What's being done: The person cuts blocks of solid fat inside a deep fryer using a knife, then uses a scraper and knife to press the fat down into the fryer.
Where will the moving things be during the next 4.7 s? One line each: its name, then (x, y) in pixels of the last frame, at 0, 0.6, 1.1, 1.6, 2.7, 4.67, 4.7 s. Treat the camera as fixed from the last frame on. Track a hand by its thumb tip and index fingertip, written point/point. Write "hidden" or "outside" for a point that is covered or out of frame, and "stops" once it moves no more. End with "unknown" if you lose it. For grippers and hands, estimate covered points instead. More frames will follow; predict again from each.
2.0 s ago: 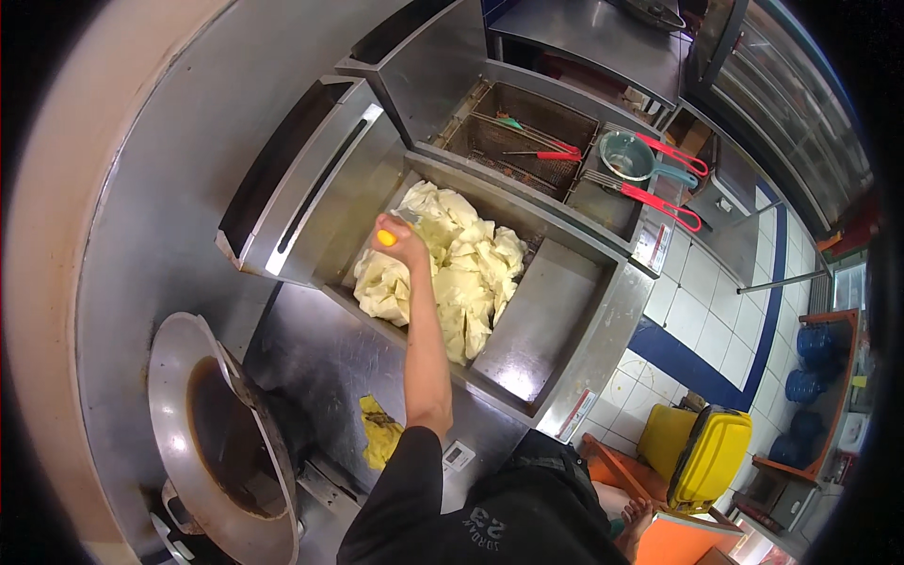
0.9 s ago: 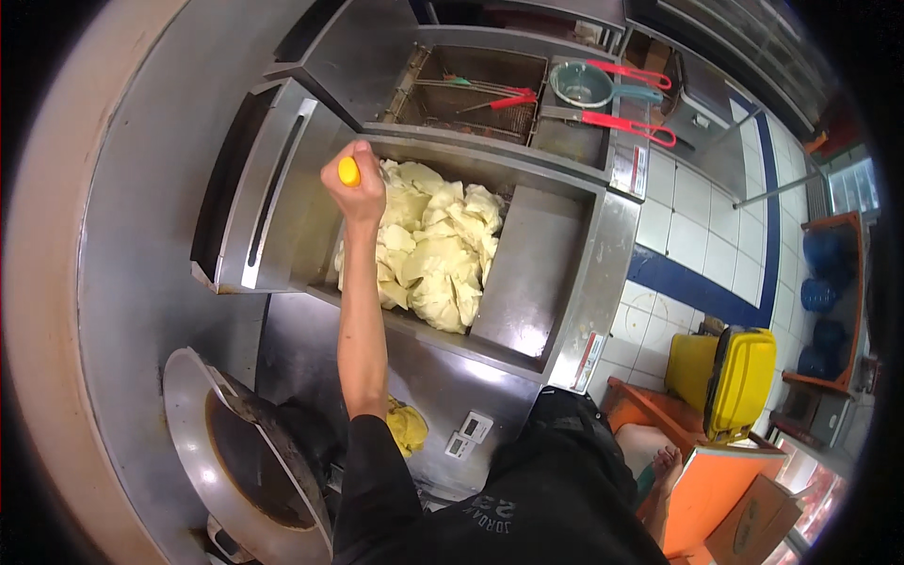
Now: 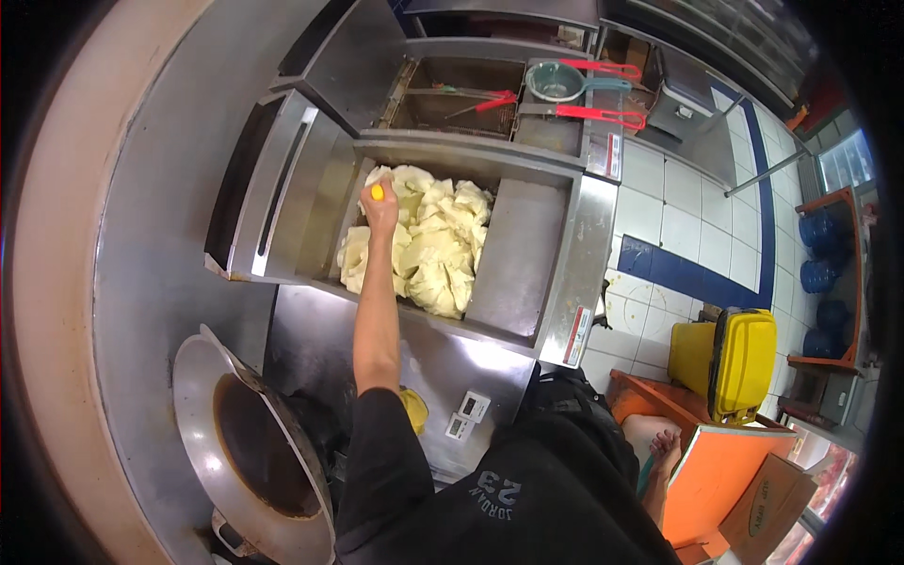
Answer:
yellow-handled knife: (377, 192) (347, 255) (350, 244) (442, 243) (472, 267) (487, 254) (491, 258)
left hand: (382, 179)/(386, 193) (317, 229)/(326, 256) (352, 244)/(361, 259) (487, 265)/(482, 266) (539, 256)/(533, 264) (498, 247)/(496, 254) (504, 250)/(502, 255)
right hand: (678, 432)/(665, 429) (673, 414)/(661, 413) (675, 410)/(662, 410) (672, 403)/(660, 402) (677, 374)/(665, 376) (657, 424)/(645, 424) (657, 424)/(645, 424)

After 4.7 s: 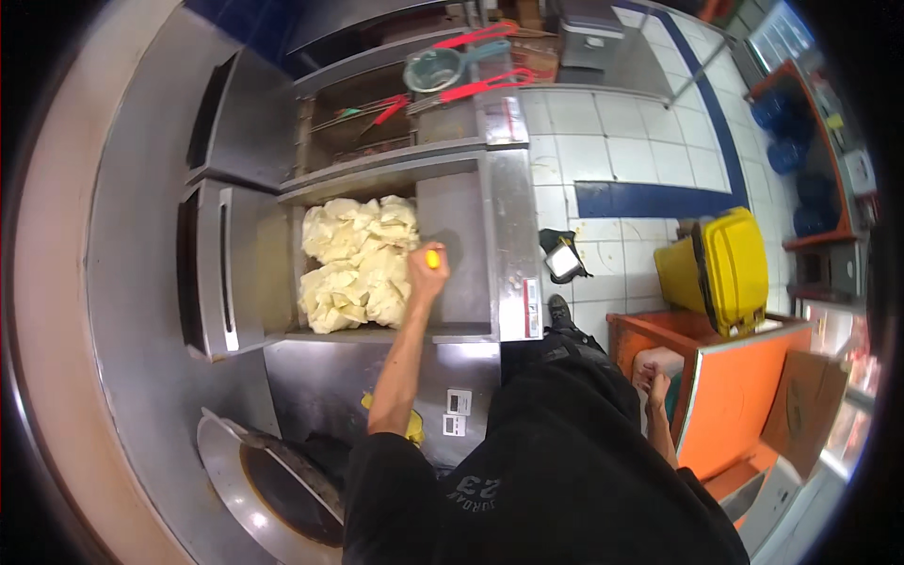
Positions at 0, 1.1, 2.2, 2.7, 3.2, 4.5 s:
yellow-handled knife: (431, 258) (404, 262) (365, 280) (339, 231) (420, 195) (316, 278)
left hand: (440, 247)/(440, 252) (409, 243)/(415, 251) (377, 257)/(378, 257) (344, 190)/(356, 213) (464, 180)/(454, 193) (290, 301)/(289, 304)
right hand: (657, 363)/(646, 365) (668, 328)/(658, 332) (654, 348)/(645, 352) (660, 360)/(650, 364) (676, 385)/(664, 389) (540, 304)/(532, 313)

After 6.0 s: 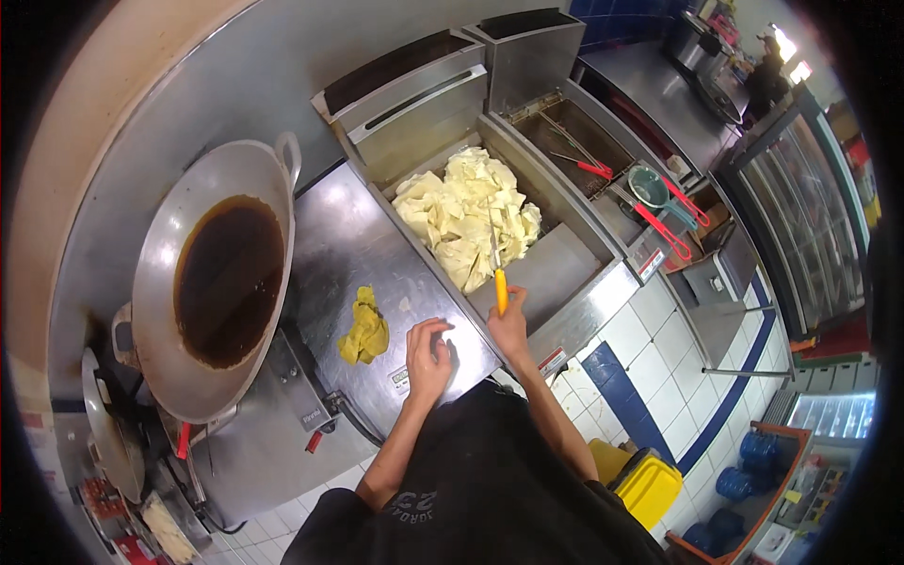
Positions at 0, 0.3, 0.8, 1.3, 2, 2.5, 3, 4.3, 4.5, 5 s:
yellow-handled knife: (497, 264) (531, 281) (527, 259) (509, 246) (535, 254) (566, 282) (536, 290) (542, 280) (545, 288) (525, 289)
left hand: (438, 344)/(443, 329) (438, 352)/(444, 341) (443, 345)/(450, 335) (421, 346)/(428, 340) (433, 352)/(439, 343) (441, 349)/(447, 343) (458, 348)/(466, 347) (449, 340)/(456, 341) (442, 344)/(448, 344) (461, 318)/(465, 320)
right hand: (496, 306)/(512, 289) (532, 319)/(543, 312) (538, 304)/(552, 289) (527, 286)/(537, 269) (559, 291)/(533, 293) (579, 326)/(554, 323) (521, 339)/(513, 336) (498, 314)/(496, 314) (500, 328)/(500, 326) (494, 334)/(494, 329)

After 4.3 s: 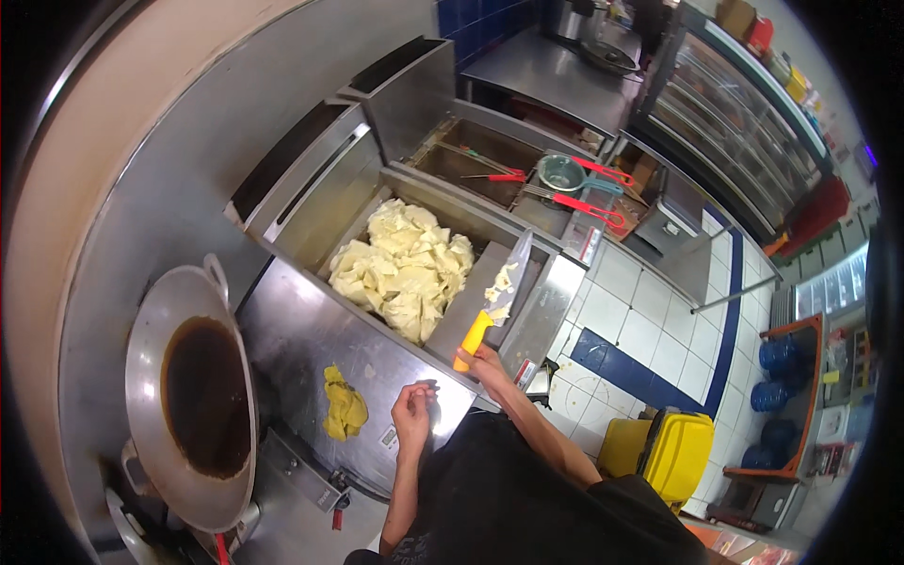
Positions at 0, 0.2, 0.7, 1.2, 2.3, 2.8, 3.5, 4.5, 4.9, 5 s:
yellow-handled knife: (493, 302) (498, 309) (479, 317) (476, 306) (479, 311) (491, 312) stops
left hand: (421, 390)/(428, 389) (416, 396)/(422, 394) (423, 368)/(429, 367) (433, 339)/(435, 335) (417, 350)/(420, 344) (418, 328)/(421, 322) (499, 141)/(498, 141) (512, 184)/(503, 185) (516, 154)/(505, 157) (513, 144)/(503, 148)
right hand: (459, 351)/(458, 351) (466, 363)/(466, 361) (461, 371)/(460, 366) (448, 351)/(448, 348) (443, 351)/(445, 351) (528, 332)/(534, 325) (563, 290)/(579, 280) stops

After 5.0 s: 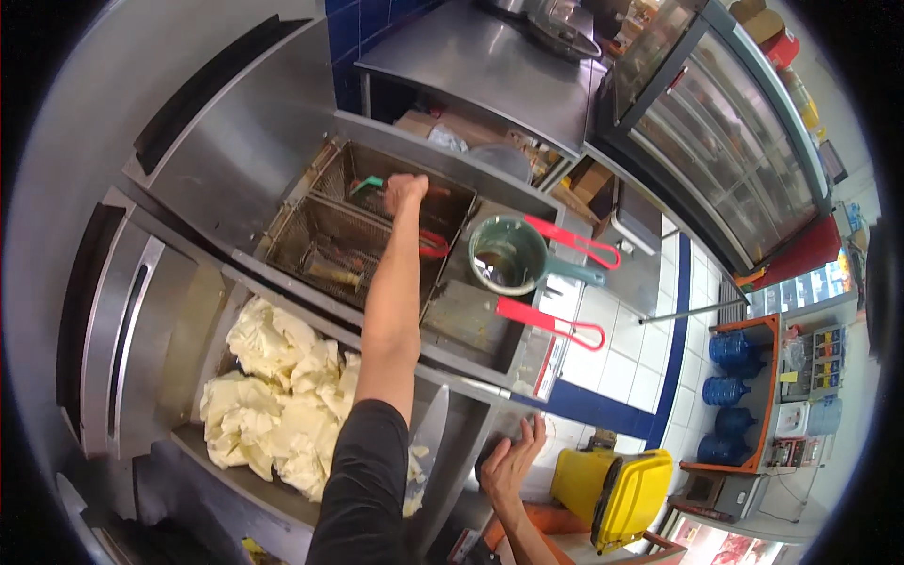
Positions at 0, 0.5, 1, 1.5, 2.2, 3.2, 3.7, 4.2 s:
yellow-handled knife: (425, 455) (425, 455) (425, 455) (399, 433) (353, 432) (349, 439) (364, 460) (349, 429)
green spatula with wooden handle: (390, 185) (343, 162) (273, 499) (308, 558) outside (326, 506) (259, 485) (277, 534)
left hand: (416, 177)/(402, 181) (353, 172)/(356, 174) (307, 548)/(279, 520) outside outside (351, 541)/(341, 522) (289, 516)/(274, 496) (307, 564)/(288, 544)
right hand: (504, 441)/(522, 419) (504, 430)/(522, 410) (451, 508)/(450, 500) (367, 502)/(375, 499) (380, 512)/(392, 501) (380, 521)/(394, 508) (422, 530)/(430, 518) (388, 492)/(394, 479)

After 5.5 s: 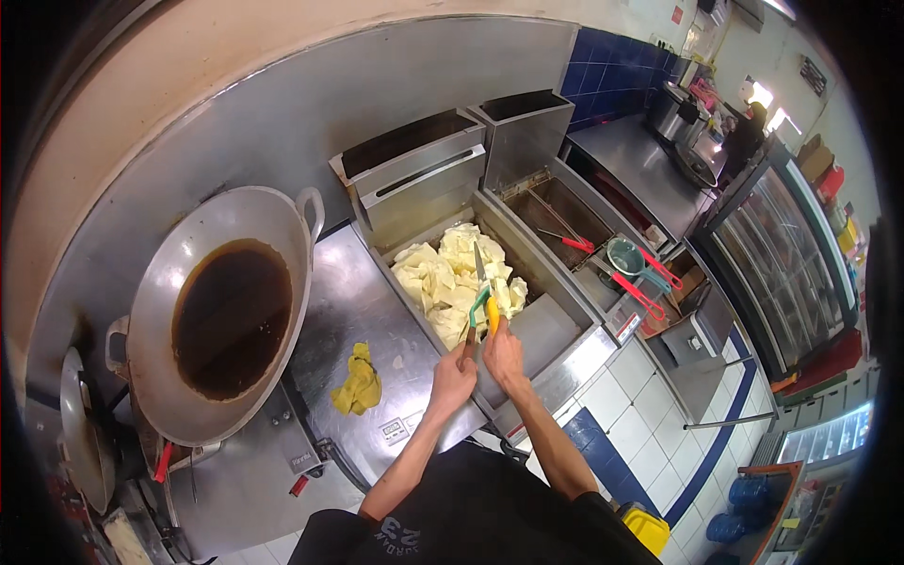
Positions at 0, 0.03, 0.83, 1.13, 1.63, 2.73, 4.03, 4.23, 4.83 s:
yellow-handled knife: (486, 290) (486, 289) (528, 348) (530, 357) (503, 351) (510, 353) (560, 335) stops
green spatula with wooden handle: (472, 323) (472, 321) (455, 289) (469, 305) (458, 315) (459, 329) (445, 320) (445, 318) (465, 324)
left hand: (467, 357)/(468, 341) (468, 356)/(470, 339) (451, 316)/(449, 296) (447, 332)/(453, 312) (440, 336)/(441, 327) (440, 357)/(443, 342) (431, 356)/(428, 343) (432, 351)/(430, 339) (451, 343)/(449, 336)
right hand: (491, 335)/(502, 321) (491, 337)/(502, 322) (536, 393)/(548, 377) (532, 402)/(544, 389) (513, 399)/(526, 381) (526, 397)/(537, 382) (566, 378)/(568, 377) (565, 380)/(564, 379) (562, 386)/(563, 382)

